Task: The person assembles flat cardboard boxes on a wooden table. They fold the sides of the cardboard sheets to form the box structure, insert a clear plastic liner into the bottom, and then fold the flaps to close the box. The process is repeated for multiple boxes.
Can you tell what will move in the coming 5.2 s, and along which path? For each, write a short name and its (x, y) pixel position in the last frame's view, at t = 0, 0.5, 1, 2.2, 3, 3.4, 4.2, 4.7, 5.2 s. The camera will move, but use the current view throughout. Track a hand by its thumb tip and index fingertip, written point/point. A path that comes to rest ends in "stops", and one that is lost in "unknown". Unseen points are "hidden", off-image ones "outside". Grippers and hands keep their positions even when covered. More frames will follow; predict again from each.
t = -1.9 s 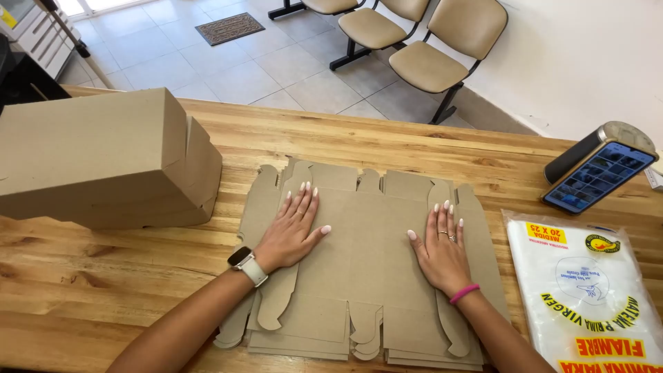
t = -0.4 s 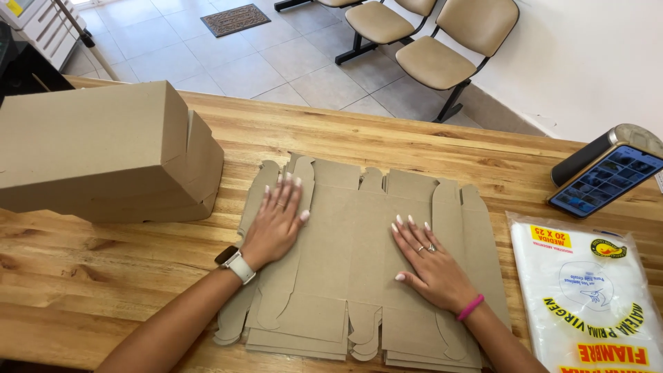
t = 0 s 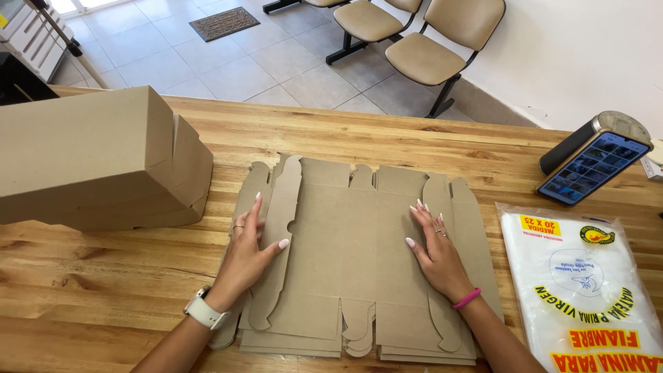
brown die-cut cardboard box blank: (357, 252) (383, 252) (393, 257) (392, 257) (366, 251) (363, 259) (329, 258) (336, 260) (338, 257)
left hand: (284, 245)/(259, 195) (384, 254)/(413, 194) (387, 207)/(383, 180) (401, 220)/(401, 183) (338, 221)/(331, 193) (279, 246)/(277, 203) (314, 243)/(290, 194) (332, 264)/(320, 218) (314, 251)/(324, 213)
right hand: (408, 240)/(409, 209) (449, 239)/(415, 207) (421, 233)/(407, 213) (427, 234)/(428, 211) (430, 235)/(448, 215) (442, 240)/(450, 222) (333, 226)/(314, 199) (330, 222)/(318, 191) (338, 197)/(331, 169)

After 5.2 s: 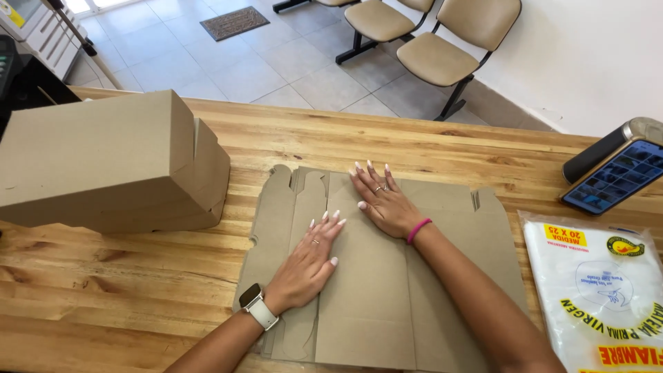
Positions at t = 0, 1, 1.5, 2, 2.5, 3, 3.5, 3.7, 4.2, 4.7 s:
brown die-cut cardboard box blank: (357, 265) (382, 264) (391, 262) (391, 265) (389, 263) (390, 263) (376, 264) (375, 259) (390, 263) (392, 266)
left hand: (335, 259)/(344, 221) (297, 196)/(294, 153) (284, 198)/(309, 177) (294, 226)/(302, 188) (321, 231)/(273, 194) (338, 230)/(355, 169) (328, 187)/(317, 177) (321, 178)/(311, 174) (383, 251)/(383, 208) (356, 250)/(350, 197)
right hand: (357, 203)/(350, 175) (478, 224)/(509, 211) (516, 213)/(515, 216) (499, 250)/(488, 214) (470, 238)/(504, 198) (429, 228)/(431, 182) (415, 200)/(423, 200) (415, 195)/(424, 193) (403, 239)/(410, 204) (429, 235)/(433, 210)

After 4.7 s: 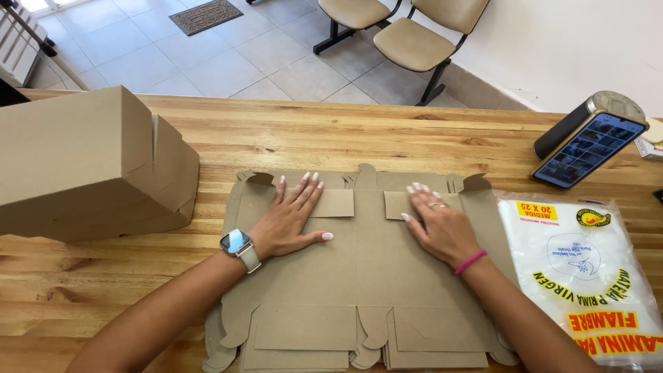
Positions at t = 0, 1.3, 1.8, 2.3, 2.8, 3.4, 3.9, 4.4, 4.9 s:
brown die-cut cardboard box blank: (370, 251) (367, 248) (368, 249) (371, 243) (371, 234) (376, 235) stops
left hand: (332, 238)/(323, 185) (325, 246)/(327, 200) (315, 343)/(340, 284) (329, 272)/(350, 247) (363, 278)/(368, 240) (300, 276)/(307, 230) (314, 280)/(334, 264) (323, 290)/(344, 274) (283, 310)/(297, 266)
right hand: (405, 218)/(408, 192) (412, 227)/(423, 184) (431, 359)/(400, 290) (428, 309)/(411, 289) (357, 285)/(344, 245) (439, 288)/(427, 250) (384, 335)/(357, 293) (380, 282)/(377, 243) (365, 290)/(347, 255)

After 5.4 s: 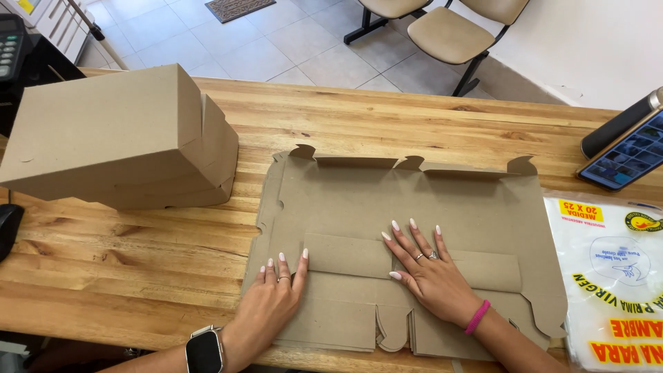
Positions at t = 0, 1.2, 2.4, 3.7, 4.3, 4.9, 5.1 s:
brown die-cut cardboard box blank: (404, 228) (411, 220) (408, 219) (410, 220) (404, 217) (401, 220) (414, 213)
left hand: (278, 287)/(307, 256) (462, 313)/(497, 298) (493, 288)/(512, 259) (501, 281)/(479, 277) (468, 174)/(483, 174) (468, 179)/(490, 166) (474, 194)/(515, 179)
right hand: (392, 273)/(384, 237) (595, 302)/(547, 274) (521, 278)/(553, 247) (524, 294)/(533, 277) (524, 172)/(514, 170) (515, 177)/(496, 177) (535, 174)/(515, 175)

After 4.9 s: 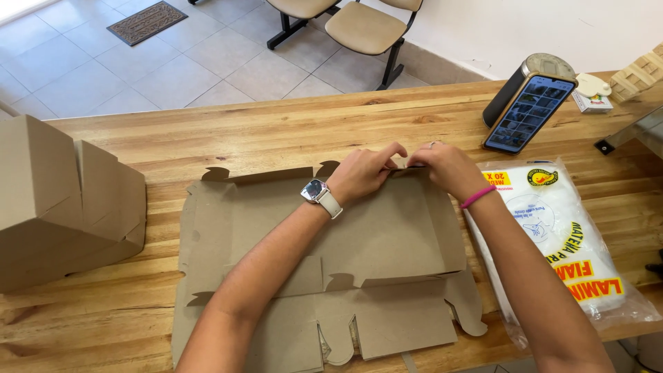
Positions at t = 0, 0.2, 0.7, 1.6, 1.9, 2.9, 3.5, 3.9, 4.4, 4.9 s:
brown die-cut cardboard box blank: (334, 226) (342, 218) (339, 218) (345, 236) (358, 257) (366, 256) (368, 259) (311, 242) (301, 240) (317, 226)
left hand: (385, 173)/(401, 157) (388, 189)/(417, 169) (179, 288)/(201, 265) (245, 302)/(251, 308) (258, 330)/(248, 320) (261, 197)/(267, 200) (245, 199)/(253, 201) (214, 186)/(212, 157) (268, 280)/(284, 255) (293, 271)/(311, 231)
right hand: (428, 161)/(412, 165) (445, 155)/(428, 159) (298, 273)/(288, 244) (304, 296)/(289, 282) (320, 319)/(301, 307) (299, 192)/(291, 194) (296, 193)/(297, 198) (362, 241)/(350, 223) (381, 308)/(383, 305) (356, 281)/(344, 280)

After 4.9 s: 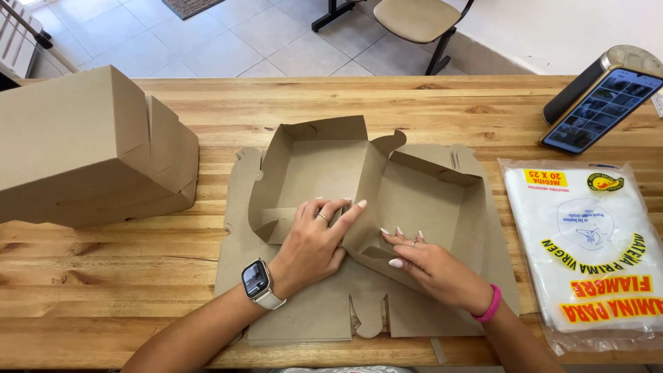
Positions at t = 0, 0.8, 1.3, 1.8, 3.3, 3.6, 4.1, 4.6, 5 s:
brown die-cut cardboard box blank: (365, 202) (357, 201) (369, 205) (369, 204) (375, 205) (372, 207) (372, 212) (380, 218) (382, 216)
left hand: (337, 242)/(361, 204) (338, 256)/(344, 220) (347, 245)/(344, 242) (344, 266)/(348, 263) (383, 267)/(379, 263) (365, 261)/(357, 258) (390, 156)/(397, 143) (414, 159)/(406, 159) (431, 165)/(424, 167)
right hand: (396, 261)/(383, 259) (401, 273)/(427, 272) (394, 277)/(370, 241) (391, 270)/(391, 268) (394, 278)/(394, 278) (396, 289)/(411, 291) (442, 185)/(444, 158) (444, 180)/(440, 178) (441, 184)/(439, 180)

